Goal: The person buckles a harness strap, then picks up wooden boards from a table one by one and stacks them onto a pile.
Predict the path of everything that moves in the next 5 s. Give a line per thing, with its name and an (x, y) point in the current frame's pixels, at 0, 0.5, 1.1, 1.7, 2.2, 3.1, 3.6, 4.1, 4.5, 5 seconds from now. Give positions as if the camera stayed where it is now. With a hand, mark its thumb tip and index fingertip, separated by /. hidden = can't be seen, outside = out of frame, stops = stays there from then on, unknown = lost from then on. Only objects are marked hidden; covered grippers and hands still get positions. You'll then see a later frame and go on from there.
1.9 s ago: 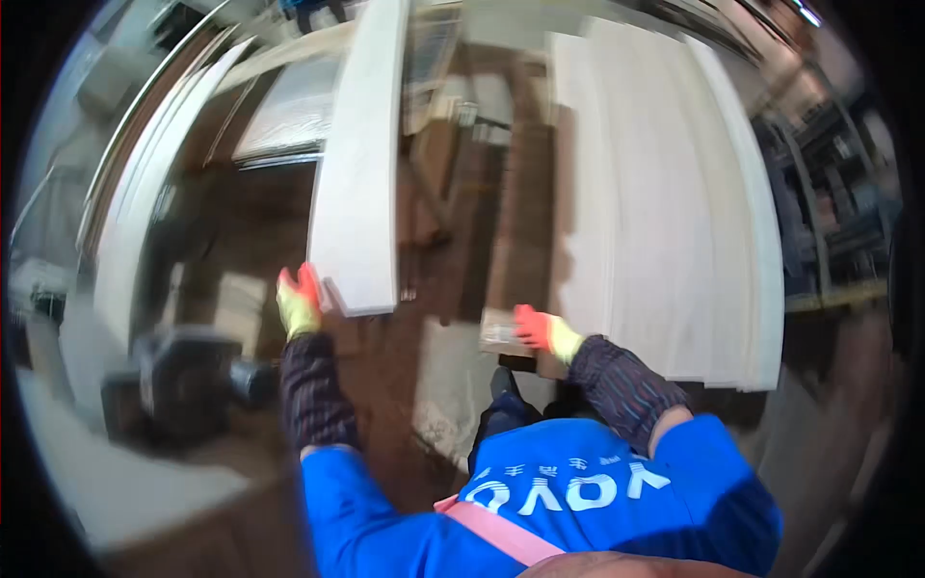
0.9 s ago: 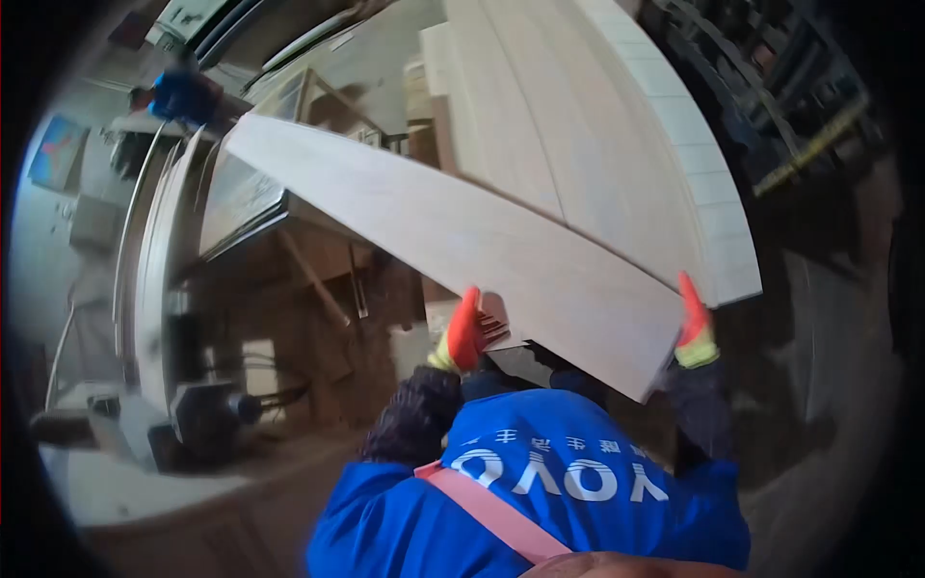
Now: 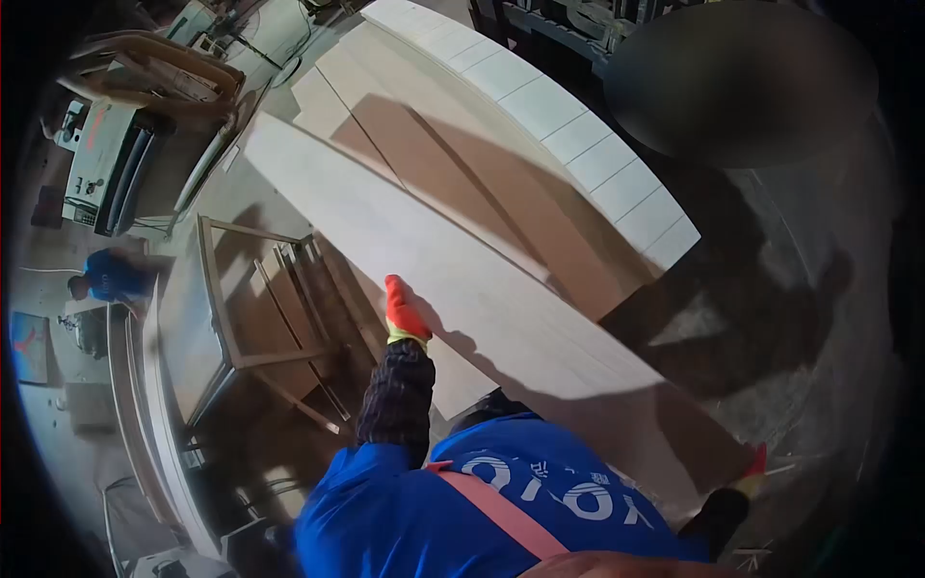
bundle of long pale wooden boards: (462, 282) (512, 182) (500, 160) (515, 155) stops
left hand: (383, 285)/(407, 285) (486, 178)/(500, 189) (516, 174)/(523, 199) (513, 262)/(514, 279) (411, 424)/(419, 430) (430, 528)/(436, 530) (360, 484)/(368, 487) (344, 486)/(356, 490) (318, 487)/(330, 489) (239, 480)/(244, 477)
right hand: (764, 446)/(746, 440) (729, 438)/(709, 432) (660, 272)/(644, 258) (644, 326)/(630, 334) (561, 354)/(560, 364) (431, 365)/(441, 371) (463, 364)/(469, 373) (488, 371)/(495, 376) (436, 387)/(452, 387) (374, 400)/(394, 401)

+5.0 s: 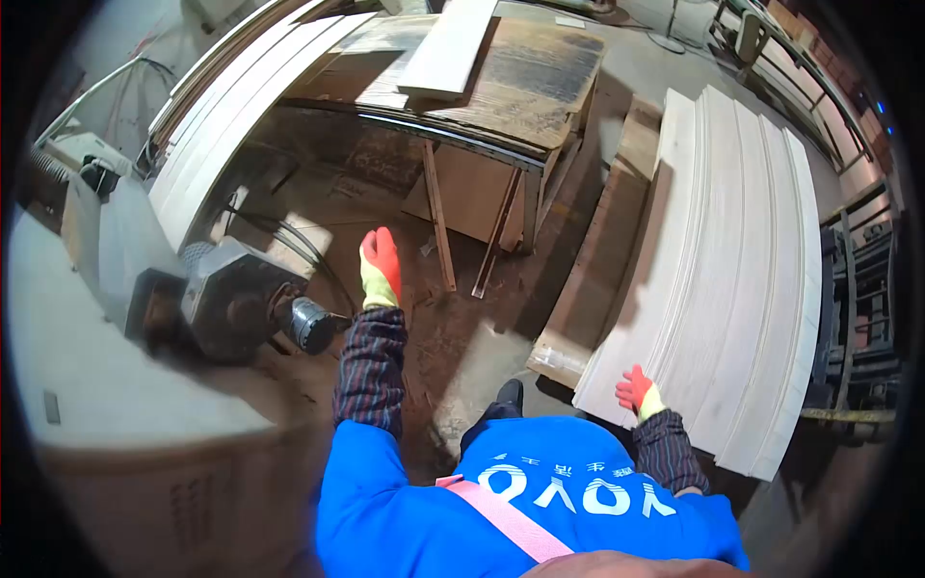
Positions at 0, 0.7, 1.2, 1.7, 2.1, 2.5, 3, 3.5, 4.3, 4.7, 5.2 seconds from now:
bundle of long pale wooden boards: (452, 40) (567, 178) (749, 347) (791, 393) (789, 402) (794, 373) (786, 369) (771, 347) (768, 336) (779, 292) (779, 292)
left hand: (384, 233)/(383, 234) (530, 289)/(537, 293) (720, 418)/(710, 429) (692, 300)/(692, 289) (739, 313)/(738, 306) (780, 323)/(772, 331) (787, 342)/(779, 348) (784, 324)/(774, 327) (765, 344)/(757, 338) (681, 381)/(667, 376) (631, 374)/(618, 376)
right hand: (638, 365)/(625, 375) (596, 301)/(577, 298) (772, 438)/(771, 417) (764, 573)/(770, 566) outside outside (712, 545)/(705, 531) (757, 471)/(752, 461) (779, 427)/(787, 424) (776, 423)/(777, 422) (699, 428)/(689, 435)

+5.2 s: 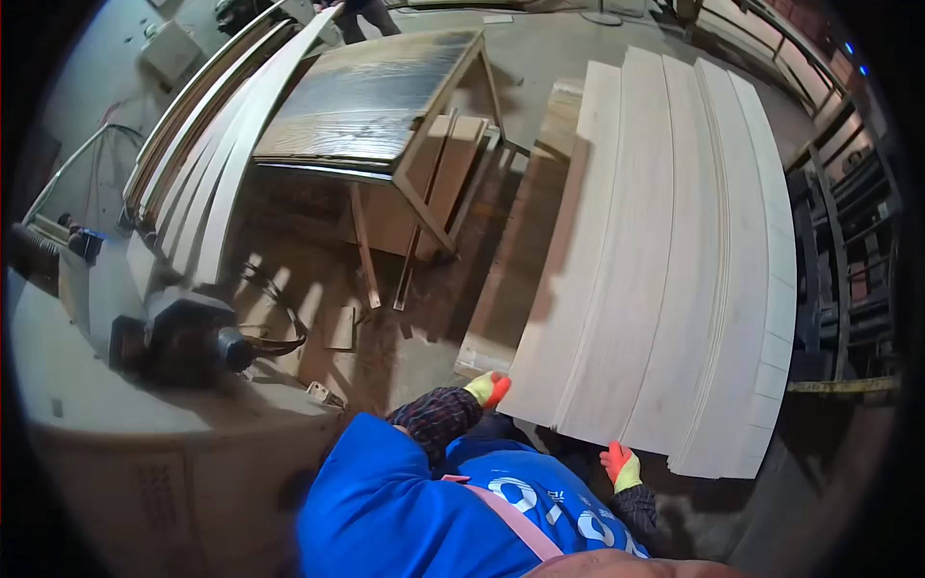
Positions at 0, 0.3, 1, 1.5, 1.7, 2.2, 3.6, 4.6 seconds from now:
bundle of long pale wooden boards: (253, 123) (253, 123) (253, 123) (253, 123) (253, 123) (324, 189) (623, 358) (699, 338)
left hand: (510, 382)/(504, 384) (434, 402)/(431, 407) (404, 413)/(405, 419) (336, 307)/(341, 318) (278, 256)/(282, 252) (268, 286)/(288, 291) (462, 238)/(489, 228) (676, 284)/(669, 294)
right hand: (614, 440)/(607, 447) (612, 438)/(605, 443) (590, 462)/(582, 463) (556, 444)/(550, 450) (509, 402)/(510, 409) (369, 317)/(373, 330) outside/(733, 572) outside

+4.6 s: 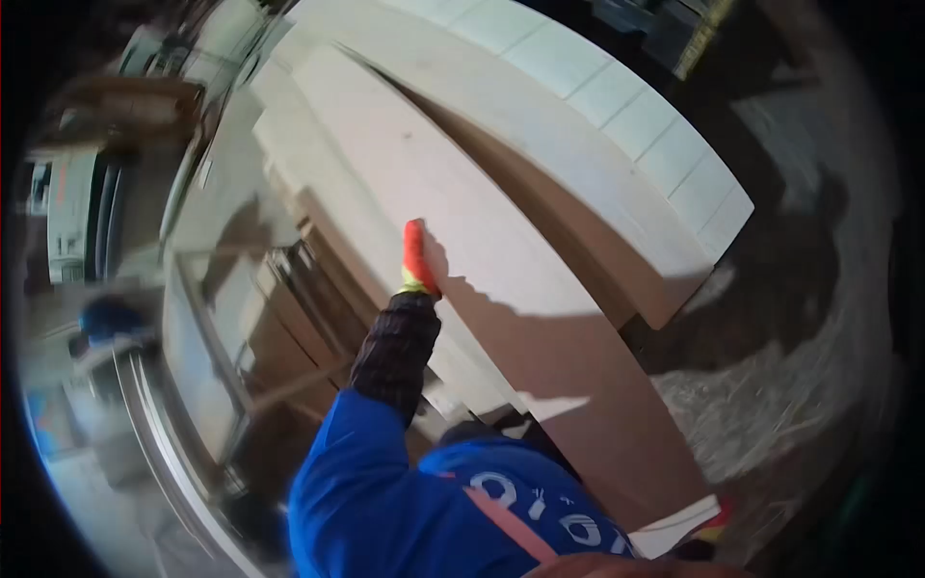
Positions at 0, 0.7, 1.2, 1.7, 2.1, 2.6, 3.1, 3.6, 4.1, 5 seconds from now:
bundle of long pale wooden boards: (470, 246) (504, 209) (480, 210) (417, 196) stops
pale wooden board with cross grooves: hidden hidden hidden (461, 190) (469, 176) (508, 142) (511, 120) (466, 104) stops
left hand: (408, 228)/(432, 226) (457, 199)/(472, 218) (459, 198)/(472, 224) (451, 211)/(462, 231) (440, 209)/(447, 220) (504, 159)/(517, 179) (482, 109)/(487, 140) (521, 215)/(525, 212) (422, 445)/(428, 444) (434, 531)/(438, 533)
right hand: (743, 465)/(729, 453) (676, 311)/(665, 293) (696, 293)/(679, 281) (558, 354)/(573, 329) (664, 407)/(663, 390) (722, 329)/(709, 316) (706, 261)/(687, 255) (709, 295)/(692, 294) (590, 386)/(590, 387) (467, 445)/(484, 434)

